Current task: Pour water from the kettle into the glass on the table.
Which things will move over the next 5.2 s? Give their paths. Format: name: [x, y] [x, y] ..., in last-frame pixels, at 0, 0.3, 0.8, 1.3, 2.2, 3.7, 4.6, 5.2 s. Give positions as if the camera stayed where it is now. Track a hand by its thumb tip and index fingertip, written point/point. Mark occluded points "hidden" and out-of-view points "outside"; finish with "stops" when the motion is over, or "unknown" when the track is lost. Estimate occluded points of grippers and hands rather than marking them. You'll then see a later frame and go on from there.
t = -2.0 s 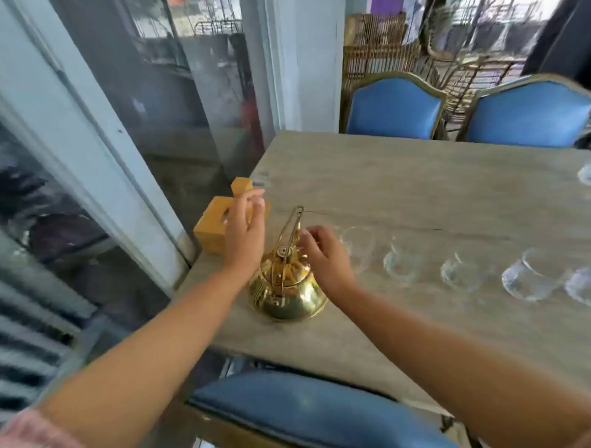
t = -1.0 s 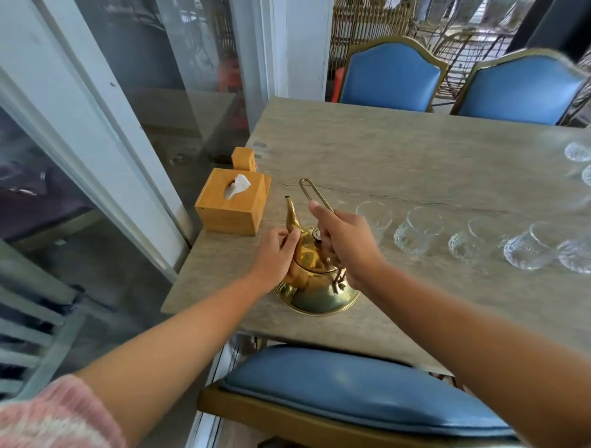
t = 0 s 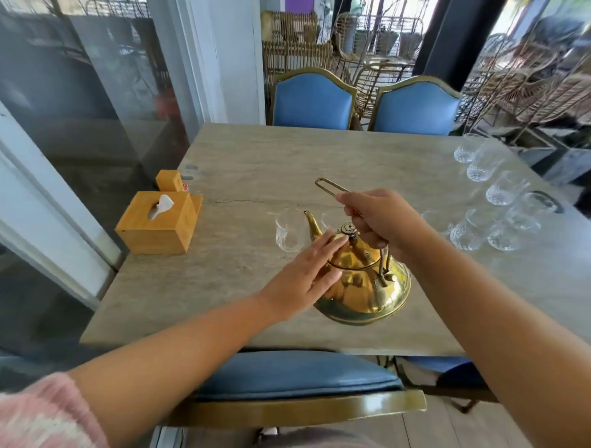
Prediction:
golden kettle: [358, 278] [349, 270] [342, 268] [340, 267] [346, 266] [341, 282] [427, 283] [405, 267]
left hand: [340, 269]/[347, 233] [335, 280]/[336, 229] [328, 277]/[328, 227] [326, 276]/[323, 226] [331, 273]/[326, 223] [330, 292]/[340, 239] [405, 311]/[407, 242] [389, 310]/[385, 228]
right hand: [335, 197]/[344, 218] [322, 194]/[326, 210] [309, 194]/[315, 208] [303, 194]/[309, 207] [304, 191]/[311, 204] [344, 204]/[355, 220] [415, 211]/[423, 222] [381, 201]/[385, 204]

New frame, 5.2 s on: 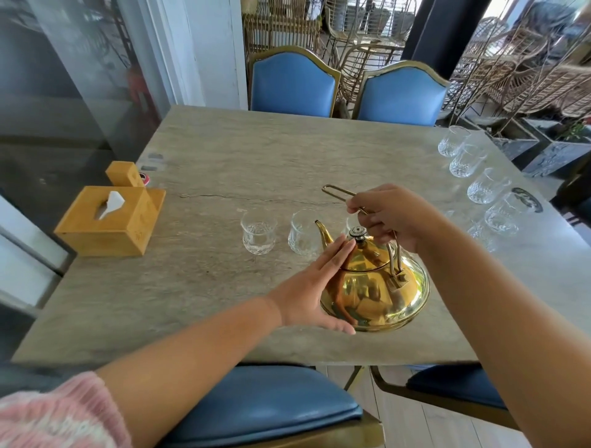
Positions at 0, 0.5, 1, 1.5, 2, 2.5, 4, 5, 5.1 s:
golden kettle: [372, 285] [366, 284] [367, 284] [365, 284] [366, 283] [367, 282] [407, 300] [462, 289] [459, 286]
left hand: [354, 328]/[354, 238] [350, 327]/[347, 237] [352, 326]/[347, 235] [352, 321]/[347, 236] [357, 294]/[349, 236] [358, 291]/[349, 232] [394, 314]/[400, 252] [446, 300]/[437, 246] [442, 297]/[434, 243]
right hand: [348, 209]/[352, 214] [340, 206]/[339, 214] [339, 204]/[337, 213] [337, 203]/[336, 213] [336, 203]/[336, 213] [335, 202]/[334, 212] [421, 215]/[437, 237] [450, 218]/[455, 228] [445, 218]/[448, 226]

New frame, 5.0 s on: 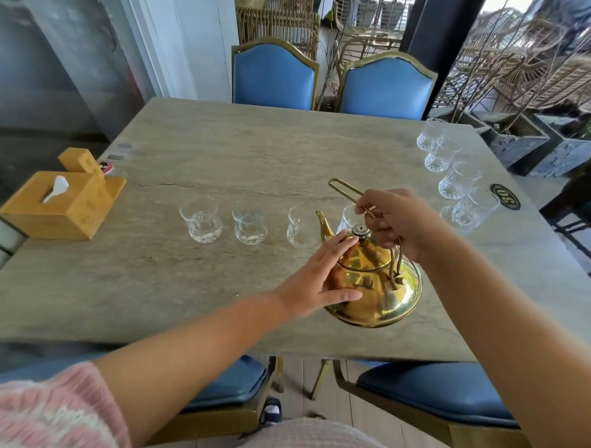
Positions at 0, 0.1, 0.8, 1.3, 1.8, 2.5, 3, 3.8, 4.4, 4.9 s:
golden kettle: [369, 281] [368, 278] [367, 270] [367, 268] [367, 270] [368, 268] [368, 269] [364, 284] [440, 294] [480, 296]
left hand: [359, 293]/[357, 236] [356, 289]/[355, 234] [354, 277]/[347, 224] [354, 274]/[345, 221] [355, 274]/[345, 222] [355, 271]/[346, 219] [355, 273]/[346, 220] [355, 290]/[358, 233] [430, 304]/[430, 243] [468, 307]/[461, 249]
right hand: [358, 206]/[358, 216] [354, 206]/[354, 214] [331, 193]/[329, 203] [328, 191]/[325, 201] [328, 190]/[324, 201] [324, 191]/[320, 200] [323, 192]/[319, 200] [356, 204]/[354, 207] [454, 211]/[465, 224] [470, 219]/[470, 235]

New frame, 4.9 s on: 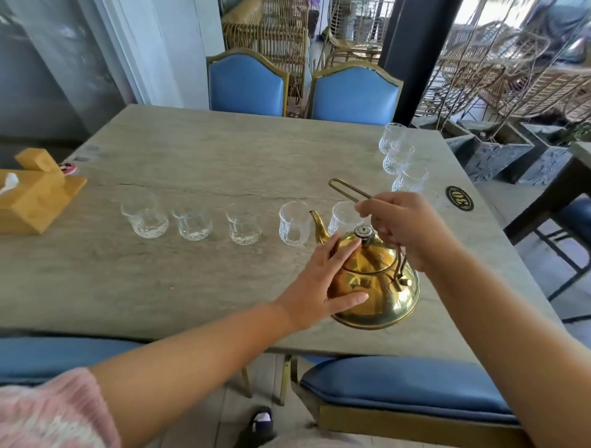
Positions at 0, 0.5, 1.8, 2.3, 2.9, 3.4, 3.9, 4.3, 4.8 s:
golden kettle: [370, 283] [356, 269] [341, 256] [341, 253] [340, 255] [339, 255] [339, 258] [341, 269] [395, 277]
left hand: [365, 295]/[360, 239] [348, 276]/[342, 225] [332, 254]/[327, 212] [334, 251]/[329, 209] [332, 252]/[327, 210] [331, 253]/[328, 211] [331, 260]/[328, 214] [339, 279]/[341, 225] [395, 288]/[390, 233]
right hand: [356, 208]/[360, 224] [325, 184]/[332, 200] [303, 176]/[318, 193] [305, 175]/[317, 191] [303, 176]/[315, 193] [303, 175]/[316, 192] [306, 177]/[318, 196] [335, 191]/[337, 203] [401, 194]/[405, 209]

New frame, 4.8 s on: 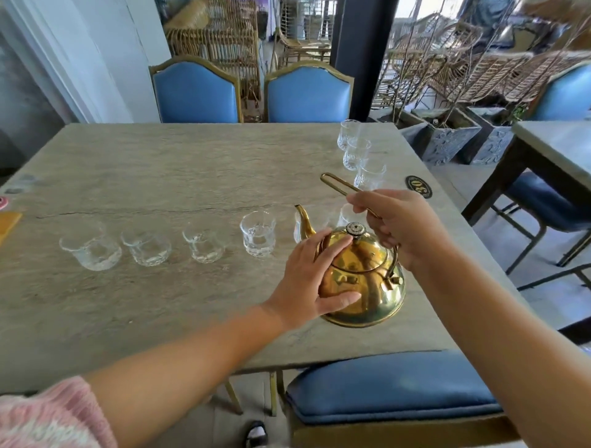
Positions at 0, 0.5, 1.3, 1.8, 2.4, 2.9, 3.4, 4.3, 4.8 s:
golden kettle: [356, 281] [415, 282] [387, 261] [383, 257] [382, 255] [383, 255] [383, 256] [385, 257] [385, 273]
left hand: [359, 291]/[348, 235] [409, 292]/[393, 238] [380, 268]/[366, 221] [381, 256]/[365, 213] [376, 253]/[359, 214] [380, 252]/[362, 213] [382, 254]/[365, 211] [381, 255]/[365, 213] [380, 281]/[373, 229]
right hand: [350, 196]/[356, 211] [399, 201]/[405, 214] [358, 186]/[356, 196] [344, 181]/[347, 192] [337, 181]/[340, 187] [338, 181]/[341, 189] [338, 182]/[341, 191] [343, 180]/[348, 192] [373, 195]/[372, 203]

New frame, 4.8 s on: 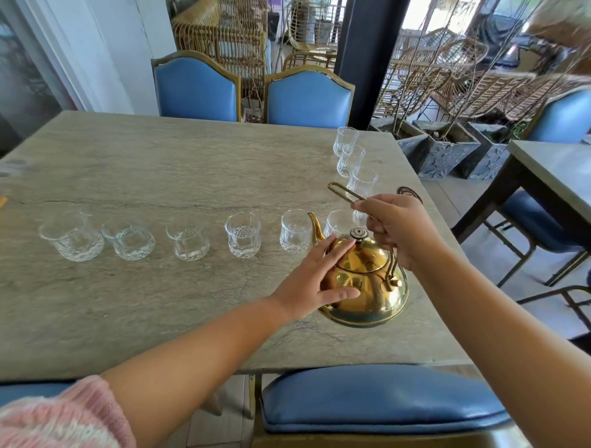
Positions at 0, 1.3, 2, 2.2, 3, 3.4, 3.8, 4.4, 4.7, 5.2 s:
golden kettle: [361, 283] [462, 275] [438, 255] [435, 252] [438, 252] [439, 252] [440, 252] [440, 250] [439, 250] [438, 256]
left hand: [357, 291]/[353, 238] [450, 288]/[437, 234] [432, 262]/[411, 215] [431, 260]/[408, 213] [427, 260]/[409, 214] [430, 260]/[411, 214] [427, 261]/[406, 216] [427, 259]/[410, 214] [427, 258]/[408, 214] [433, 263]/[406, 216]
right hand: [354, 205]/[353, 212] [447, 204]/[438, 210] [396, 187]/[396, 197] [392, 185]/[392, 196] [388, 189]/[394, 199] [390, 189]/[391, 199] [390, 190]/[392, 198] [388, 188]/[390, 197] [389, 189]/[391, 198] [396, 190]/[393, 198]

